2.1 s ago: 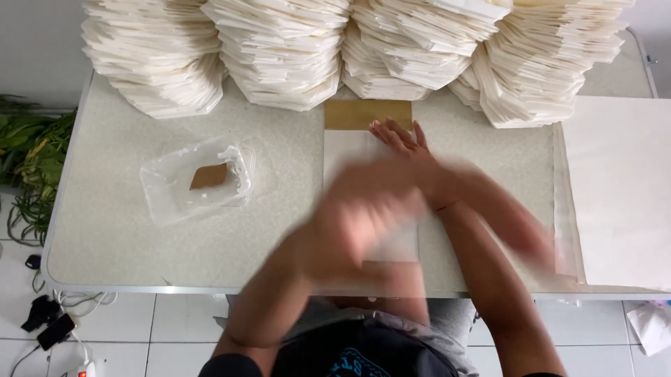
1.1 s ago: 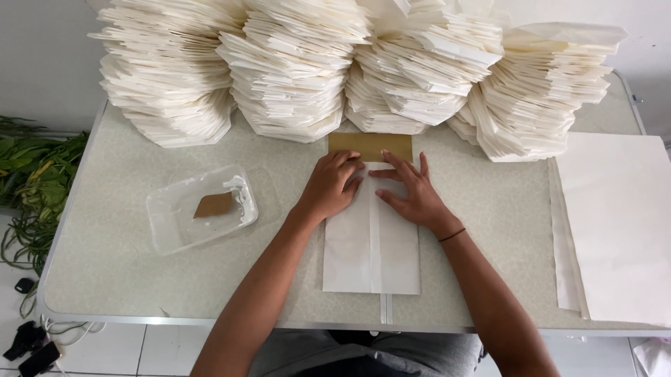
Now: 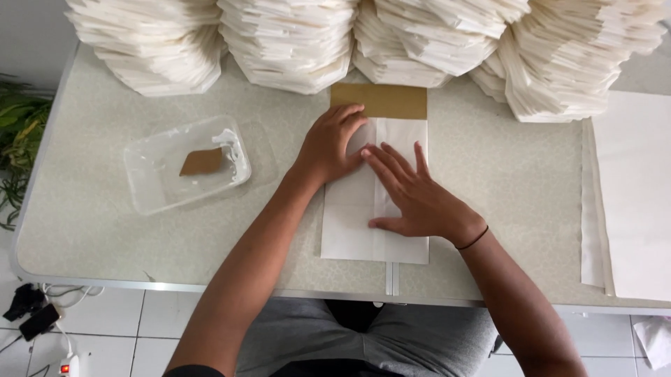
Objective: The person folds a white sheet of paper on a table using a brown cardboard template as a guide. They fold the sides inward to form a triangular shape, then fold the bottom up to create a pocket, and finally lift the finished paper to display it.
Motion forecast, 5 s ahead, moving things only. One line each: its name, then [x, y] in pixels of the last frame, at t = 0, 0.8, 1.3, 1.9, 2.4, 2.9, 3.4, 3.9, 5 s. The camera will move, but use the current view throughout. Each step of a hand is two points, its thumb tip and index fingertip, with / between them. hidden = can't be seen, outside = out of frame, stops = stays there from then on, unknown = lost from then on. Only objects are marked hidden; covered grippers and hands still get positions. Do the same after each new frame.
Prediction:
left hand: [367, 152]/[366, 123] [365, 140]/[370, 124] [363, 140]/[365, 125] [363, 144]/[367, 131] [362, 150]/[368, 132] [352, 203]/[373, 135] [356, 218]/[380, 146] [358, 209]/[378, 146] [374, 209]/[383, 146]
right hand: [365, 230]/[363, 154] [386, 269]/[385, 152] [398, 266]/[379, 210] [421, 252]/[394, 201] [415, 239]/[406, 178] [405, 202]/[416, 142] [393, 195]/[404, 134] [402, 223]/[413, 146] [400, 214]/[411, 132]

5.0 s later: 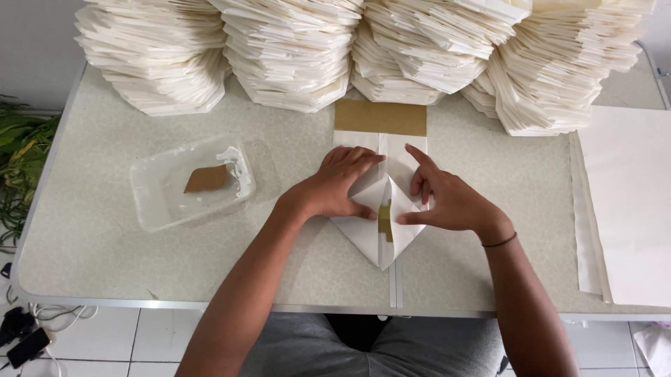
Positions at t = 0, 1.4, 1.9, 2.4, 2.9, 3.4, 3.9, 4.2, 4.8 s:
left hand: [376, 222]/[381, 161] [376, 193]/[396, 169] [381, 174]/[388, 169] [366, 197]/[373, 161] [366, 190]/[371, 166] [368, 184]/[372, 172] [372, 181]/[375, 177] [372, 177]/[375, 173] [374, 178]/[375, 171]
right hand: [401, 226]/[408, 147] [398, 207]/[409, 153] [396, 206]/[407, 155] [395, 193]/[411, 154] [385, 182]/[419, 144] [382, 173]/[429, 133] [385, 174]/[429, 134] [386, 178]/[424, 137] [379, 175]/[425, 135]

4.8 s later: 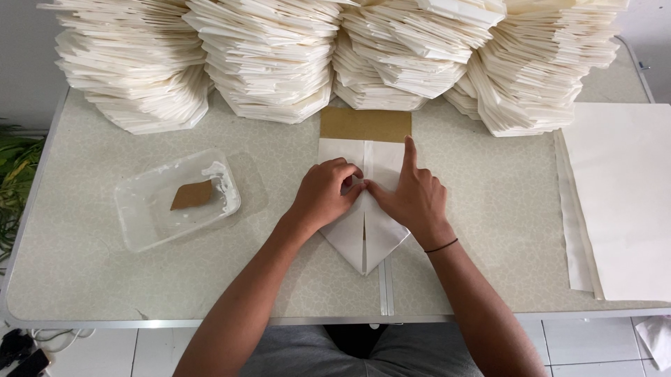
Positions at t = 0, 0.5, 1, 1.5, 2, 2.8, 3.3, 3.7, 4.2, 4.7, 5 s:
right hand: [366, 182]/[410, 140] [369, 179]/[412, 140] [374, 183]/[410, 143] [368, 186]/[409, 139] [375, 191]/[404, 145] [378, 287]/[409, 233] [361, 303]/[375, 259] [354, 301]/[363, 262] [350, 296]/[353, 258] [339, 318]/[356, 279] [376, 296]/[400, 257]

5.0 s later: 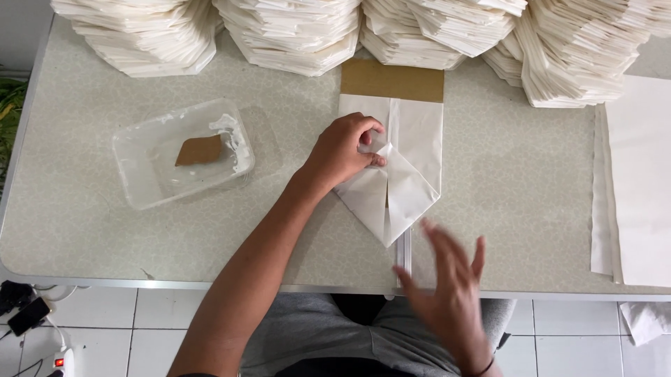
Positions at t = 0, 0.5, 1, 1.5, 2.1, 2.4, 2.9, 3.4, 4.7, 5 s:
left hand: [384, 165]/[382, 135] [384, 165]/[382, 136] [383, 165]/[381, 136] [384, 165]/[381, 135] [384, 167]/[380, 132] [382, 165]/[381, 131] [384, 168]/[382, 133] [383, 166]/[380, 135] [382, 153]/[381, 154] [386, 151]/[382, 154]
right hand: [396, 269]/[426, 230] [384, 271]/[425, 218] [348, 303]/[393, 241] [353, 308]/[389, 249] [327, 271]/[337, 208] [319, 262]/[333, 195] [363, 312]/[373, 244] [365, 321]/[370, 266] [406, 224]/[429, 174] [407, 176]/[408, 121]

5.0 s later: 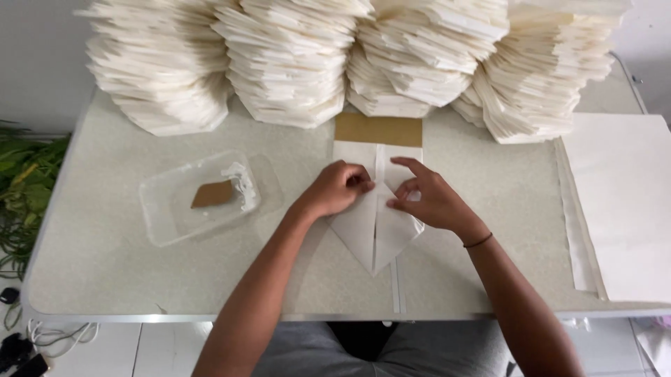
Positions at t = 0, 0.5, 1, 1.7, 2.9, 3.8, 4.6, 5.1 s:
left hand: [372, 187]/[370, 189] [362, 203]/[369, 188] [359, 201]/[363, 196] [362, 201]/[366, 199] [373, 216]/[365, 203] [368, 210]/[366, 197] stops
right hand: [392, 207]/[389, 161] [399, 206]/[395, 164] [397, 206]/[393, 169] [395, 210]/[390, 177] [382, 222]/[379, 175] [379, 226]/[379, 176] [382, 244]/[380, 229] [384, 248]/[382, 232]

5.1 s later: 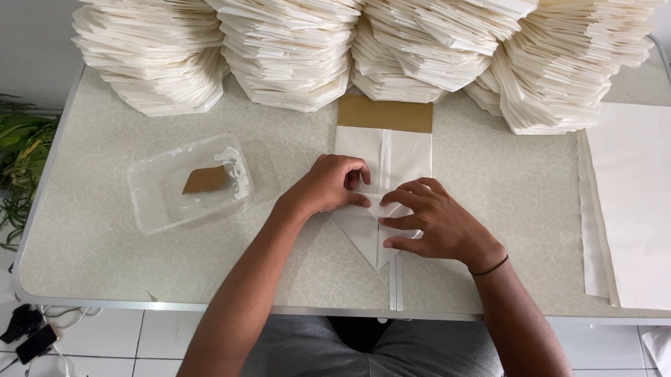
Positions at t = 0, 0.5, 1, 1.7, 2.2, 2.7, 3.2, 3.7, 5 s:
white folded paper sheet: [381, 193] [379, 192] [398, 179] [392, 169] [394, 167] [381, 173] [369, 165] [380, 191] [381, 192]
left hand: [367, 206]/[367, 187] [366, 206]/[367, 187] [364, 201]/[359, 183] [303, 187]/[301, 175] [294, 199]/[293, 188] [330, 186]/[328, 176] [363, 188]/[361, 179] [370, 208]/[366, 186] [371, 208]/[367, 188]
right hand: [382, 245]/[381, 227] [380, 243]/[378, 225] [303, 233]/[292, 204] [238, 211]/[239, 171] [238, 206]/[233, 169] [227, 211]/[214, 167] [421, 153]/[326, 190] [403, 234]/[379, 225] [396, 244]/[376, 222]

